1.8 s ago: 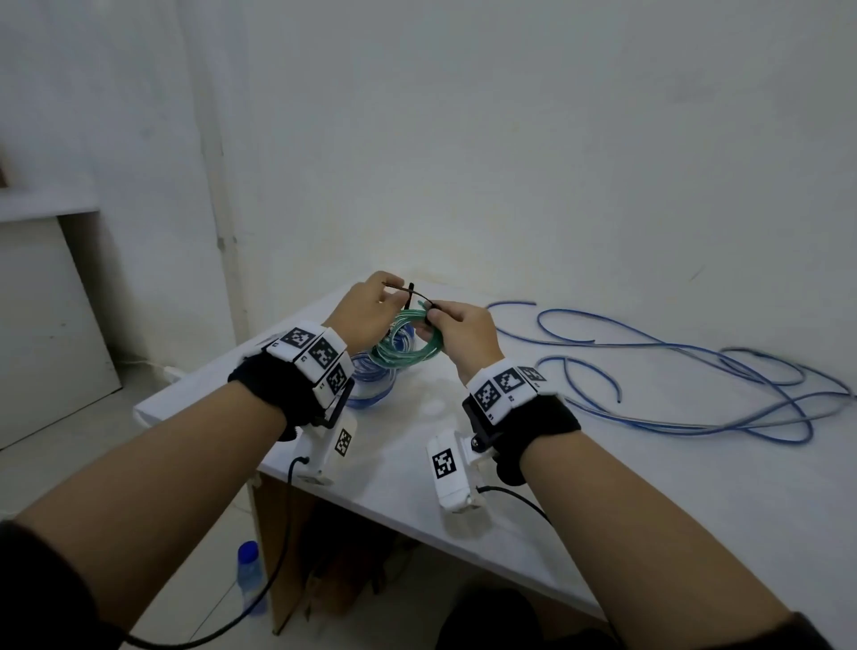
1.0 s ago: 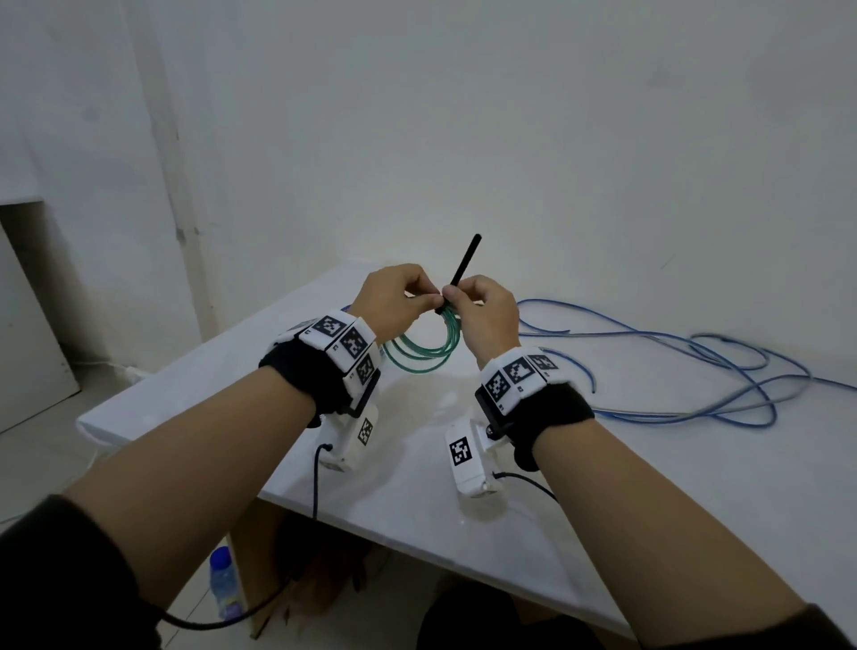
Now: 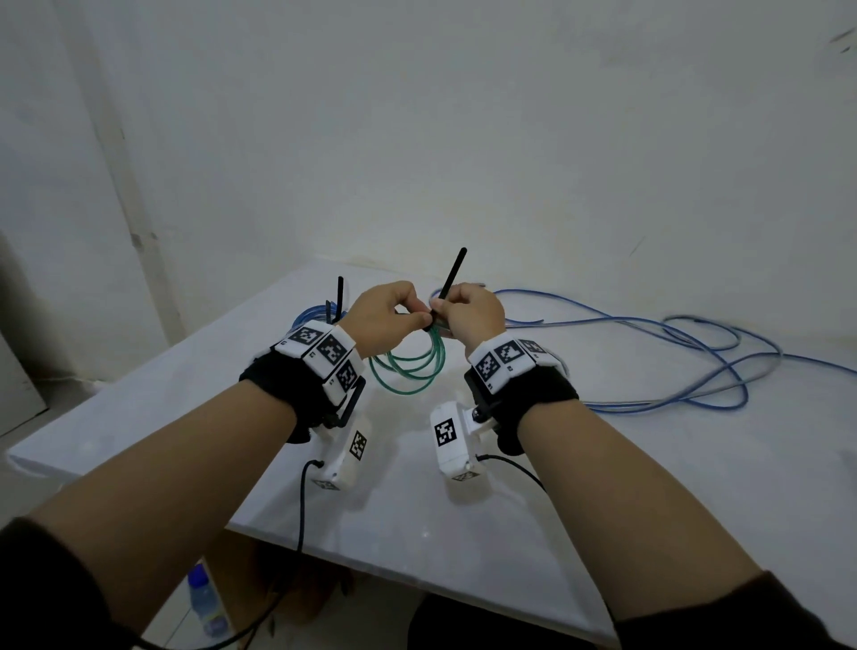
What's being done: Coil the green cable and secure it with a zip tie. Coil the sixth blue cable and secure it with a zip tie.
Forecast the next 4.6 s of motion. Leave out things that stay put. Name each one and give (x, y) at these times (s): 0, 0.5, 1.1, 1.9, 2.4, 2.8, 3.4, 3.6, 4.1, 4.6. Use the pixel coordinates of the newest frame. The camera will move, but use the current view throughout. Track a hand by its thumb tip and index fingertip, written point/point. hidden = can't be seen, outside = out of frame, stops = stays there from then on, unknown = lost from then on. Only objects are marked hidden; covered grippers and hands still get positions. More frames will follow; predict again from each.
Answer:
green cable coil: (408, 360) (389, 359) (284, 404) (332, 399) (361, 396) stops
black zip tie: (450, 279) (431, 281) (328, 325) (337, 342) (342, 352) (342, 352) hidden hidden hidden hidden
blue cable: (636, 406) (636, 406) (636, 406) (636, 406) (587, 390) (583, 377) (563, 240) (564, 217) (521, 200) (476, 236)
left hand: (429, 314)/(422, 316) (404, 306)/(400, 311) (299, 309)/(304, 312) (533, 235)/(533, 246) (556, 327)/(545, 336) (555, 306)/(544, 341) (522, 249)/(527, 266) (517, 229)/(526, 250) (496, 235)/(506, 256) (478, 218)/(494, 227)
right hand: (432, 303)/(443, 309) (417, 291)/(418, 303) (330, 364)/(335, 355) (546, 337)/(544, 342) (585, 407)/(585, 393) (588, 334)/(592, 337) (561, 260)/(566, 219) (565, 226)/(555, 231) (551, 258)/(531, 267) (502, 295)/(487, 301)

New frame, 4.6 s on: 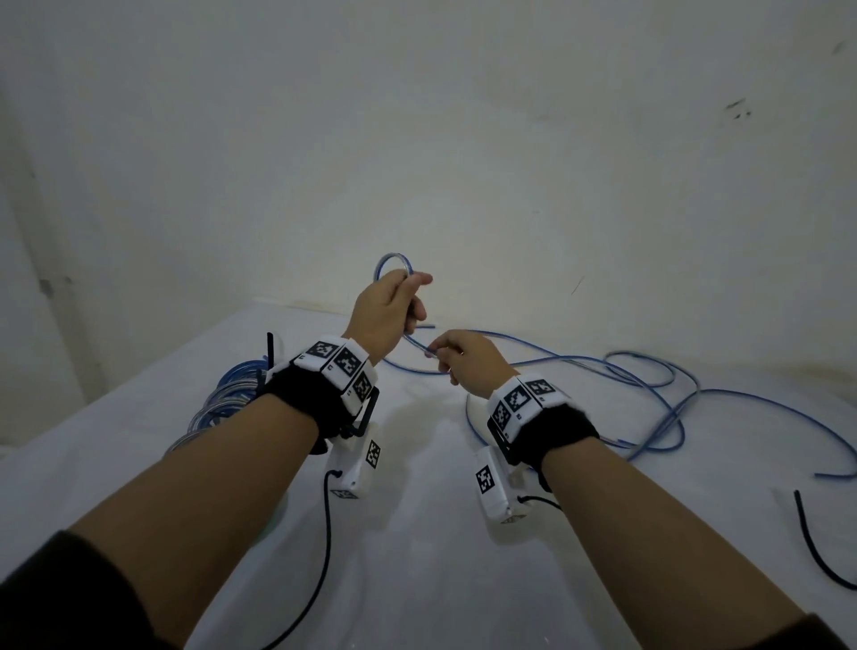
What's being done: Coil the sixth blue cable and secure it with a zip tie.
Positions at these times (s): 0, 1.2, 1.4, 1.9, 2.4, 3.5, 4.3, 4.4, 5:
blue cable: (400, 302) (406, 341) (400, 337) (394, 310) (410, 310) (406, 372) (389, 372) (387, 369) (383, 362)
left hand: (412, 272)/(429, 280) (401, 301)/(407, 325) (385, 289)/(398, 316) (374, 281)/(385, 293) (393, 265)/(404, 279) (420, 332)/(411, 360) (406, 334)/(404, 364) (398, 331)/(390, 349) (385, 316)/(390, 344)
right hand: (443, 347)/(428, 354) (447, 321)/(437, 351) (437, 328)/(440, 337) (468, 336)/(459, 336) (440, 343)/(439, 349) (433, 327)/(446, 336) (424, 341)/(420, 351) (416, 338)/(405, 329) (402, 321)/(396, 339)

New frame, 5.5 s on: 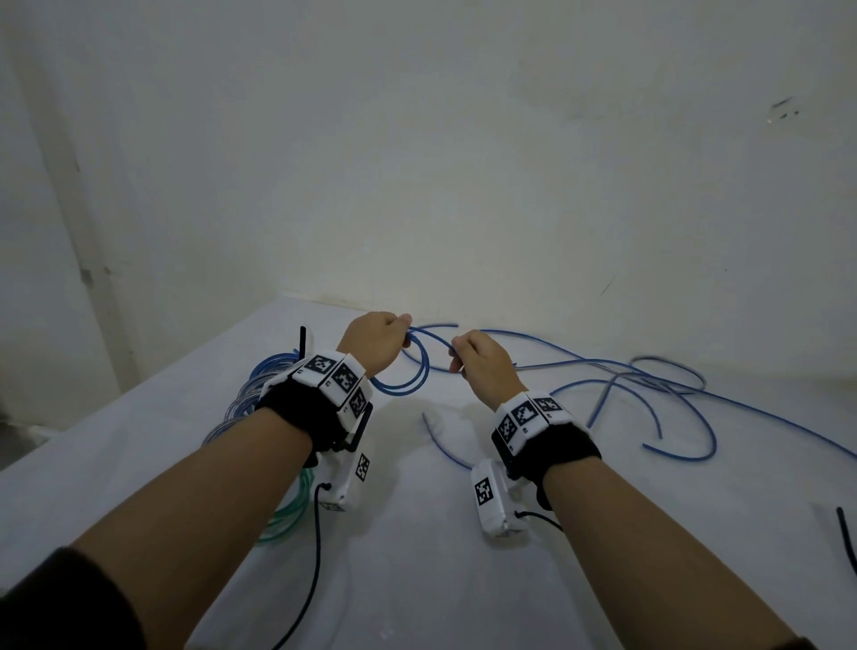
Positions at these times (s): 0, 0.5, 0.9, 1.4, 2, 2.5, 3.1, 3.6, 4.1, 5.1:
blue cable: (404, 365) (423, 370) (446, 361) (444, 362) (411, 386) (432, 309) (431, 264) (423, 250) (471, 343) (468, 343)
left hand: (403, 310)/(406, 344) (420, 326)/(426, 349) (434, 324)/(441, 345) (445, 318)/(452, 341) (445, 329)/(428, 377) (406, 279)/(420, 294) (404, 252)/(416, 255) (414, 242)/(424, 243) (468, 323)/(459, 340) (474, 303)/(468, 323)
right hand: (456, 336)/(449, 354) (488, 350)/(483, 359) (498, 338)/(492, 355) (494, 326)/(486, 340) (485, 323)/(483, 335) (477, 315)/(477, 319) (545, 299)/(542, 295) (515, 325)/(502, 326) (479, 339)/(484, 337) (500, 323)/(504, 340)

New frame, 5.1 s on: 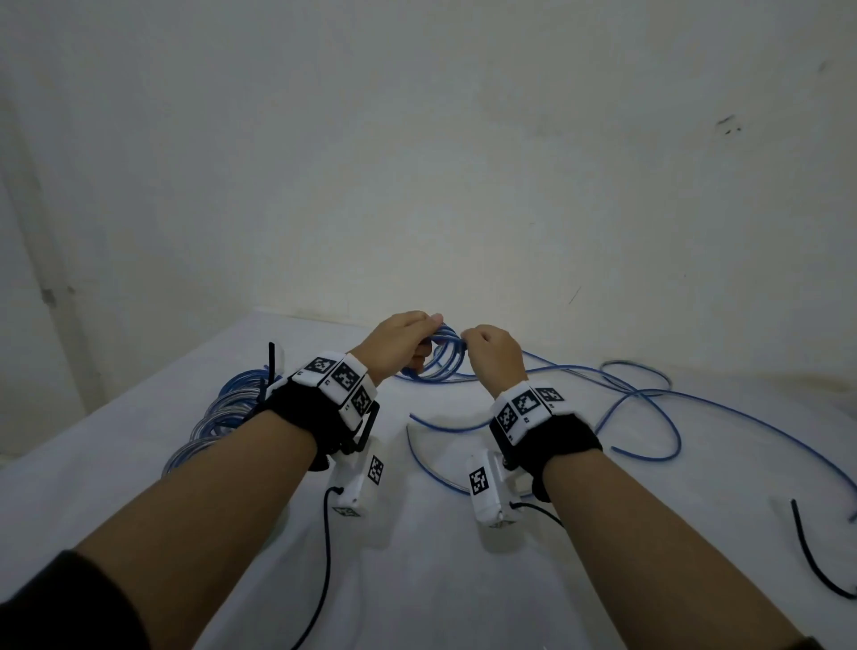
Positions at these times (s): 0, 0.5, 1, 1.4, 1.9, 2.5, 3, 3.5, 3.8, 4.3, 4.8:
blue cable: (437, 354) (427, 353) (399, 354) (401, 384) (409, 357) (395, 344) (396, 382) (398, 366) (401, 361) (370, 334) (380, 319)
left hand: (440, 315)/(435, 335) (423, 310)/(426, 336) (405, 313)/(393, 341) (409, 340)/(395, 366) (409, 311)/(413, 344) (386, 296)/(388, 329) (395, 338)/(391, 367) (384, 326)/(387, 351) (385, 324)/(393, 343) (343, 309)/(354, 324) (359, 293)/(373, 316)
right hand: (468, 334)/(471, 350) (465, 329)/(454, 358) (453, 334)/(445, 375) (451, 346)/(449, 384) (440, 334)/(441, 360) (431, 372)/(451, 379) (438, 391)/(448, 396) (444, 382)/(448, 391) (440, 386)/(446, 396) (455, 393)/(458, 403) (415, 416)/(419, 406)

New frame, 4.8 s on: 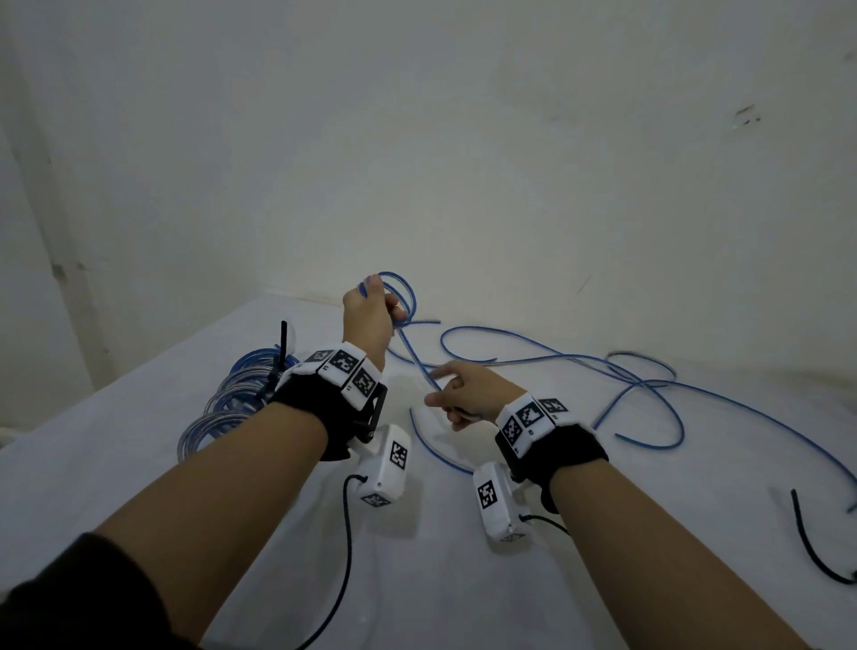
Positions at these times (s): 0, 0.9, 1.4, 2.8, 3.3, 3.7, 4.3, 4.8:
blue cable: (392, 300) (426, 372) (404, 371) (409, 367) (416, 360) (417, 357) (421, 358) (410, 334)
left hand: (372, 275)/(385, 297) (429, 336)/(427, 357) (413, 324)/(413, 355) (403, 323)/(406, 352) (407, 319)/(412, 337) (408, 325)/(409, 337) (416, 317)/(419, 340) (403, 281)/(407, 305)
right hand: (424, 397)/(428, 388) (440, 332)/(451, 341) (438, 334)/(428, 330) (425, 327)/(416, 337) (426, 313)/(419, 331) (432, 314)/(429, 323) (434, 307)/(431, 315) (429, 293)/(417, 305)

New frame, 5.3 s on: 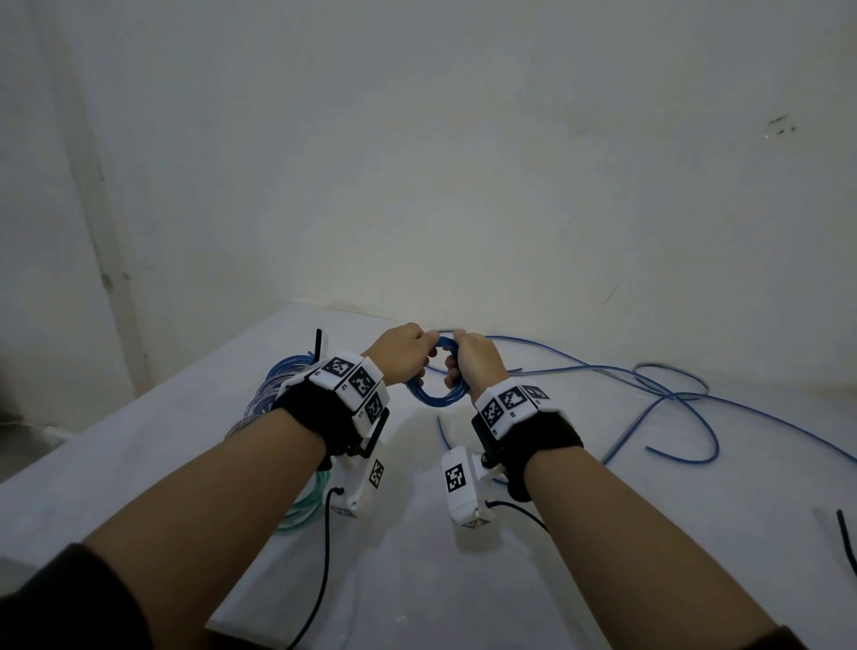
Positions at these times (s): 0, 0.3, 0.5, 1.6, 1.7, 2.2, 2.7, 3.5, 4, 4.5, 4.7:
blue cable: (437, 373) (439, 364) (442, 362) (437, 354) (439, 354) (446, 357) (452, 368) (498, 392) (661, 418) (750, 454) (723, 441)
black zip tie: (846, 541) (846, 541) (846, 541) (846, 541) (846, 541) (846, 541) (846, 541) (846, 541) (846, 541) outside outside
left hand: (435, 326)/(431, 354) (434, 319)/(434, 340) (439, 314)/(438, 339) (435, 311)/(433, 324) (435, 311)/(436, 326) (442, 311)/(432, 315) (451, 324)/(439, 329) (498, 346)/(493, 376) (649, 373)/(648, 398) (742, 405)/(745, 433) (716, 394)/(717, 421)
right hand: (457, 335)/(444, 350) (458, 324)/(450, 337) (459, 323)/(451, 333) (447, 307)/(442, 321) (446, 307)/(443, 322) (458, 309)/(451, 325) (475, 337)/(463, 343) (517, 349)/(506, 361) (810, 482)/(820, 502) outside (825, 561)/outside

